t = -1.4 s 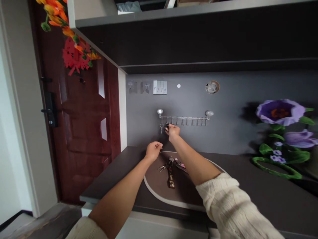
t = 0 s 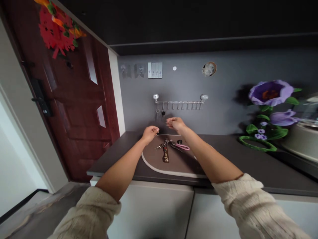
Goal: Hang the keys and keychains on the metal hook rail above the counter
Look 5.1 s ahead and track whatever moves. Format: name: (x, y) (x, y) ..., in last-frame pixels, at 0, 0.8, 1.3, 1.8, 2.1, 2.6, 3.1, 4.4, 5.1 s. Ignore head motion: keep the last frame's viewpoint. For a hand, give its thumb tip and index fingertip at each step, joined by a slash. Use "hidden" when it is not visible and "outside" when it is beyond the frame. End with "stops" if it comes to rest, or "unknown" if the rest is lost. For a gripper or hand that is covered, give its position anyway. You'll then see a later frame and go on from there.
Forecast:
bunch of silver keys: (166, 142) (165, 140) (165, 140) (165, 137) (166, 134) (165, 134) (166, 132) hidden (167, 115)
left hand: (159, 129)/(159, 130) (162, 137)/(162, 137) (163, 138)/(163, 138) (163, 133)/(164, 133) (165, 131)/(164, 131) (165, 130)/(164, 130) (165, 129)/(165, 129) (164, 132)/(163, 133) (160, 133)/(160, 133)
right hand: (167, 122)/(167, 121) (168, 140)/(167, 140) (167, 139)/(166, 140) (165, 133)/(165, 134) (166, 129)/(166, 130) (167, 130)/(167, 130) (168, 127)/(168, 129) unknown

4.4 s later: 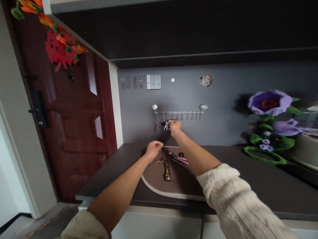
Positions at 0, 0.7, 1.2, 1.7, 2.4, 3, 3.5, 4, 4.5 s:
keys with brown strap fob: (166, 170) (166, 170) (166, 170) (166, 170) (172, 170) (171, 165) (172, 161) (171, 157) (172, 154)
left hand: (164, 144)/(163, 146) (160, 146)/(160, 146) (160, 150)/(160, 149) (160, 153)/(160, 151) (160, 152)/(161, 151) (164, 149)/(164, 148) (166, 148)/(165, 148) (164, 144)/(164, 144) (165, 141)/(164, 140)

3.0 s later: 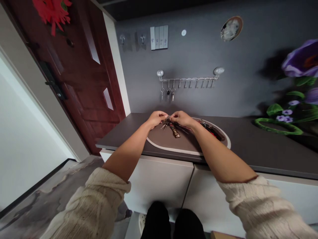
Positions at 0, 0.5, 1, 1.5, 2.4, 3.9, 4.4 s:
keys with brown strap fob: (173, 129) (174, 125) (173, 122) (175, 118) (180, 97) stops
left hand: (168, 116)/(168, 116) (170, 115)/(170, 115) (168, 111)/(168, 112) (169, 108)/(169, 108) (171, 110)/(171, 111) (169, 115)/(169, 114) (171, 114)/(172, 114)
right hand: (170, 120)/(170, 120) (171, 112)/(172, 113) (171, 111)/(171, 111) (174, 107)/(174, 109) (182, 88)/(183, 89) (180, 113)/(180, 112) (177, 123)/(180, 125)

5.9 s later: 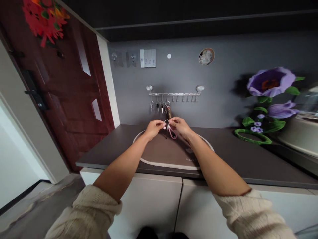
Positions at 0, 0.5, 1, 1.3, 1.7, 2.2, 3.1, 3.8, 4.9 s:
keys with pink loop strap: (170, 131) (169, 127) (171, 125) (173, 118) (176, 110) stops
key with large black head: (173, 135) (173, 135) (173, 135) (173, 135) (173, 135) (173, 135) (173, 135) (173, 134) (170, 129)
left hand: (167, 124)/(166, 124) (165, 120)/(165, 121) (165, 119)/(165, 119) (165, 120)/(166, 121) (165, 122)/(165, 123) (164, 122)/(165, 123) (166, 124)/(166, 125) (168, 131)/(168, 131) (169, 126)/(169, 127)
right hand: (168, 121)/(170, 122) (168, 120)/(168, 122) (171, 118)/(171, 119) (175, 112)/(175, 114) (178, 104)/(177, 104) (175, 106)/(175, 105) (174, 122)/(174, 120) (174, 134)/(172, 134) (171, 125)/(171, 125)

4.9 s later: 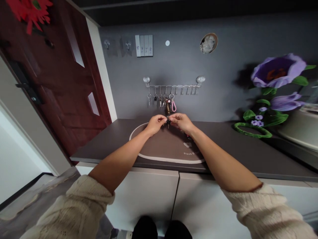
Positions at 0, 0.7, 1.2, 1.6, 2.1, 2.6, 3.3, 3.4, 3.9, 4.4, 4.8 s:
key with large black head: (168, 123) (169, 117) (181, 105) (179, 98) (178, 99) stops
left hand: (167, 119)/(167, 120) (168, 114)/(168, 115) (170, 111)/(171, 111) (169, 114)/(170, 115) (169, 114)/(170, 115) (169, 114)/(170, 115) (170, 114)/(171, 115) (170, 114)/(171, 115) (172, 116)/(172, 117) (181, 123)/(181, 123) (182, 129)/(181, 129)
right hand: (170, 118)/(169, 118) (171, 115)/(172, 115) (181, 102)/(181, 104) (179, 94)/(179, 95) (179, 95)/(178, 95) (178, 97)/(178, 98) (180, 98)/(180, 98) (181, 99)/(180, 98) (186, 101)/(186, 101) (188, 120)/(188, 121) (188, 134)/(191, 135)

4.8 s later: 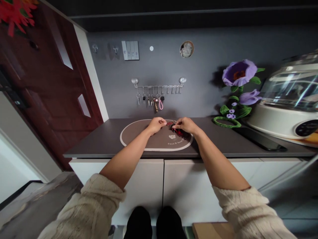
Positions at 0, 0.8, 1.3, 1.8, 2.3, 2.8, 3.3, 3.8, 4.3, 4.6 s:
keychain with red tag: (170, 124) (172, 127) (172, 126) (170, 125) (169, 124) (167, 112) (169, 101) stops
left hand: (168, 124)/(167, 124) (169, 123)/(168, 123) (170, 120)/(170, 122) (168, 117)/(168, 117) (167, 114)/(167, 115) (167, 106)/(168, 106) (163, 109)/(164, 110) (163, 112)/(164, 113) stops
right hand: (173, 127)/(175, 128) (171, 123)/(171, 126) (170, 118)/(171, 121) (171, 115)/(170, 116) (169, 115)/(170, 117) (170, 106)/(171, 107) (172, 96)/(171, 96) (170, 95)/(170, 94) (170, 98)/(170, 97) (170, 98)/(169, 98)

